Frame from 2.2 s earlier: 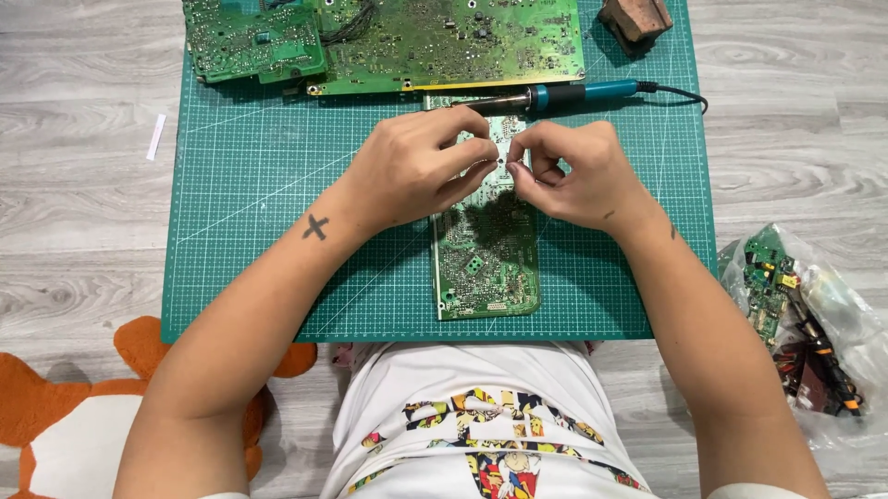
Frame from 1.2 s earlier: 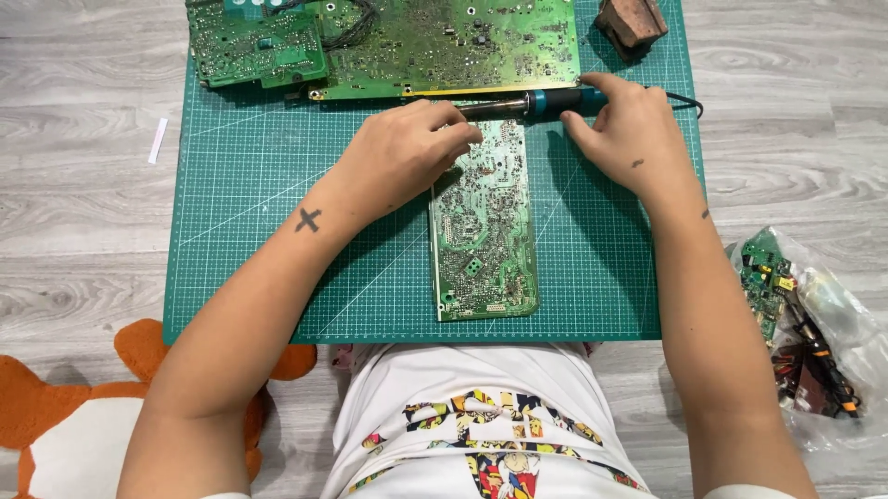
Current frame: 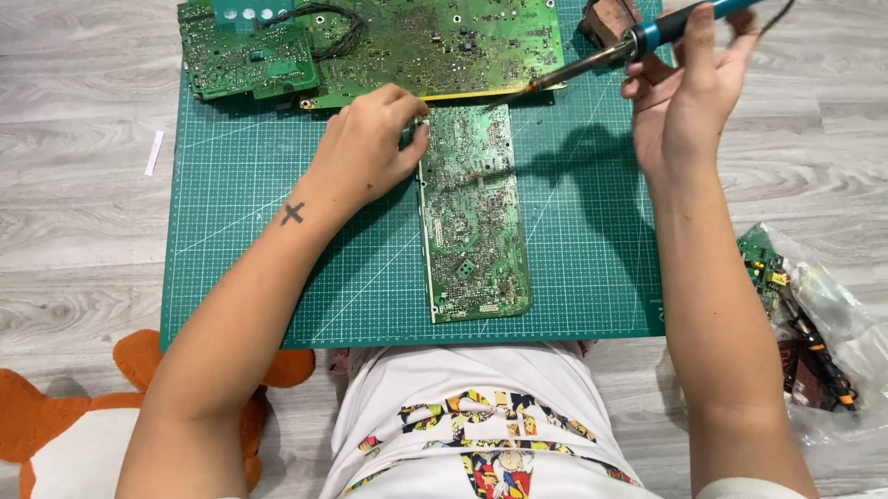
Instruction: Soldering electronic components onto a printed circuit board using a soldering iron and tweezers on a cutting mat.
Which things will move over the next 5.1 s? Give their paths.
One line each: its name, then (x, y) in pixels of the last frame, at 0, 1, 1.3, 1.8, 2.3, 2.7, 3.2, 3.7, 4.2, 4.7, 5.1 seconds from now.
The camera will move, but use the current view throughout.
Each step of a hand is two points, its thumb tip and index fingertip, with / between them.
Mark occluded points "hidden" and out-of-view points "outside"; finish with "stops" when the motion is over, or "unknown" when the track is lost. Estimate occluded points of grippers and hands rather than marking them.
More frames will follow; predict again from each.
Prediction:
teal and black soldering iron: (638, 40) (613, 76) (608, 77) (613, 93) (639, 78) (648, 79) (637, 82) (617, 97) (607, 109) stops
left hand: (417, 125)/(417, 111) (423, 148)/(440, 125) (405, 151)/(435, 120) (404, 162)/(439, 129) (408, 146)/(412, 139) (413, 134)/(406, 136) (418, 133)/(413, 130) (418, 150)/(418, 146) (424, 160)/(424, 158) (429, 167)/(430, 163) (430, 170)/(433, 165)
right hand: (706, 20)/(721, 10) (687, 34)/(616, 42) (684, 31)/(614, 44) (687, 30)/(609, 49) (680, 33)/(655, 54) (685, 33)/(663, 49) (673, 36)/(647, 58) (653, 46)/(625, 70) (630, 55)/(609, 80) stops

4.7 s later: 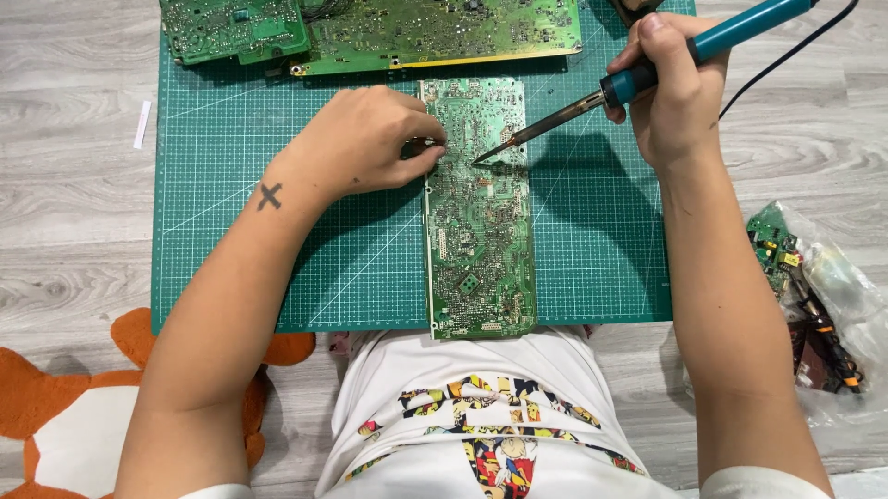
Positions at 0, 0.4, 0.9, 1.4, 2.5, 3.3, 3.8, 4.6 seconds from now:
right hand: (653, 23)/(628, 50) (651, 24)/(628, 51) (654, 24)/(629, 54) (645, 29)/(622, 58) (642, 31)/(624, 51) (640, 33)/(624, 52) (642, 32)/(619, 52) (687, 20)/(609, 58)

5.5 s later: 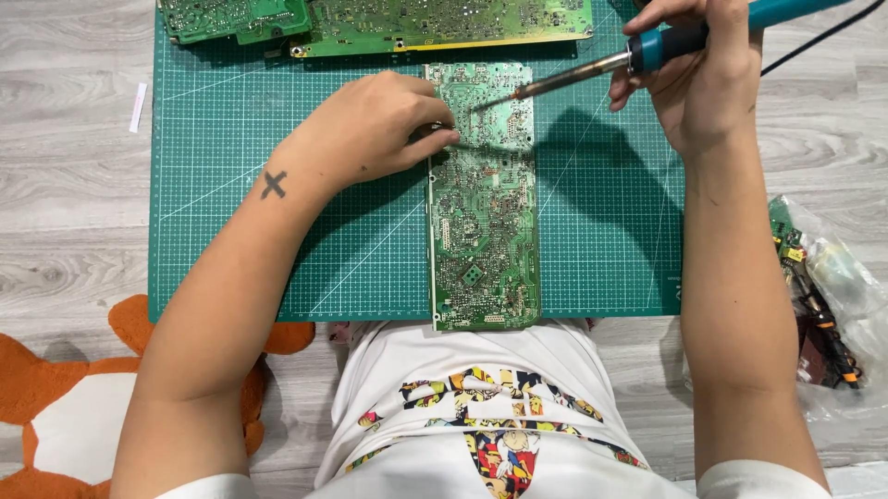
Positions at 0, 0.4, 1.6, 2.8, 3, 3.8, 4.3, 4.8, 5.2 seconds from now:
teal and black soldering iron: (655, 49) (654, 40) (651, 65) stops
right hand: outside/(640, 22) outside/(649, 17) (638, 24)/(638, 41) (629, 29)/(635, 47) stops

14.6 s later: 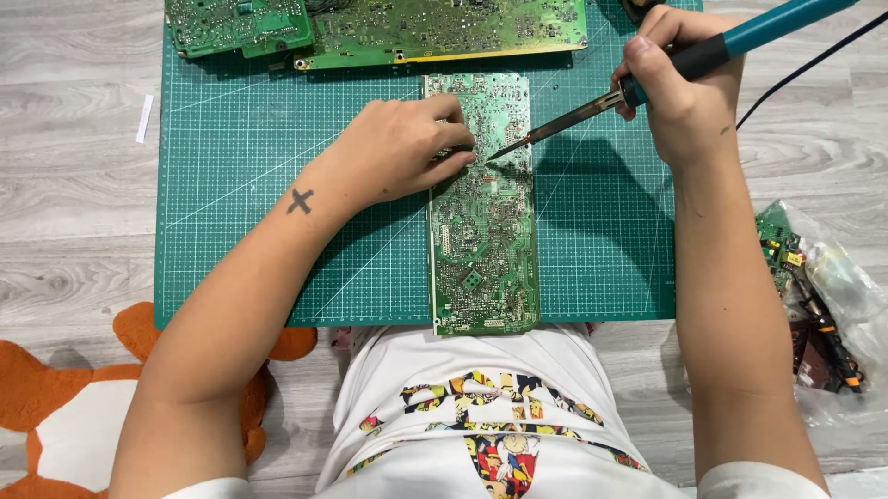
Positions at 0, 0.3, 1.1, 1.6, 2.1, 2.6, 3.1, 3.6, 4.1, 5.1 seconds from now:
teal and black soldering iron: (647, 85) (644, 87) (644, 88) (643, 88) (643, 88) (649, 84) (649, 83) (653, 74) (671, 45) (661, 57)
left hand: (466, 151)/(457, 143) (464, 151)/(456, 143) (463, 151)/(454, 145) (463, 150)/(455, 144) (465, 152)/(456, 145) (468, 151)/(459, 143) (468, 153)/(462, 144) (467, 152)/(461, 142) (458, 146)/(456, 132) (441, 110)/(443, 100)
right hand: (627, 44)/(634, 67) (624, 48)/(631, 71) (621, 51)/(629, 70) (622, 51)/(627, 73) (621, 52)/(623, 71) (629, 49)/(634, 71) (629, 46)/(630, 68) (637, 37)/(644, 63) (671, 3)/(679, 18) (649, 27)/(645, 48)

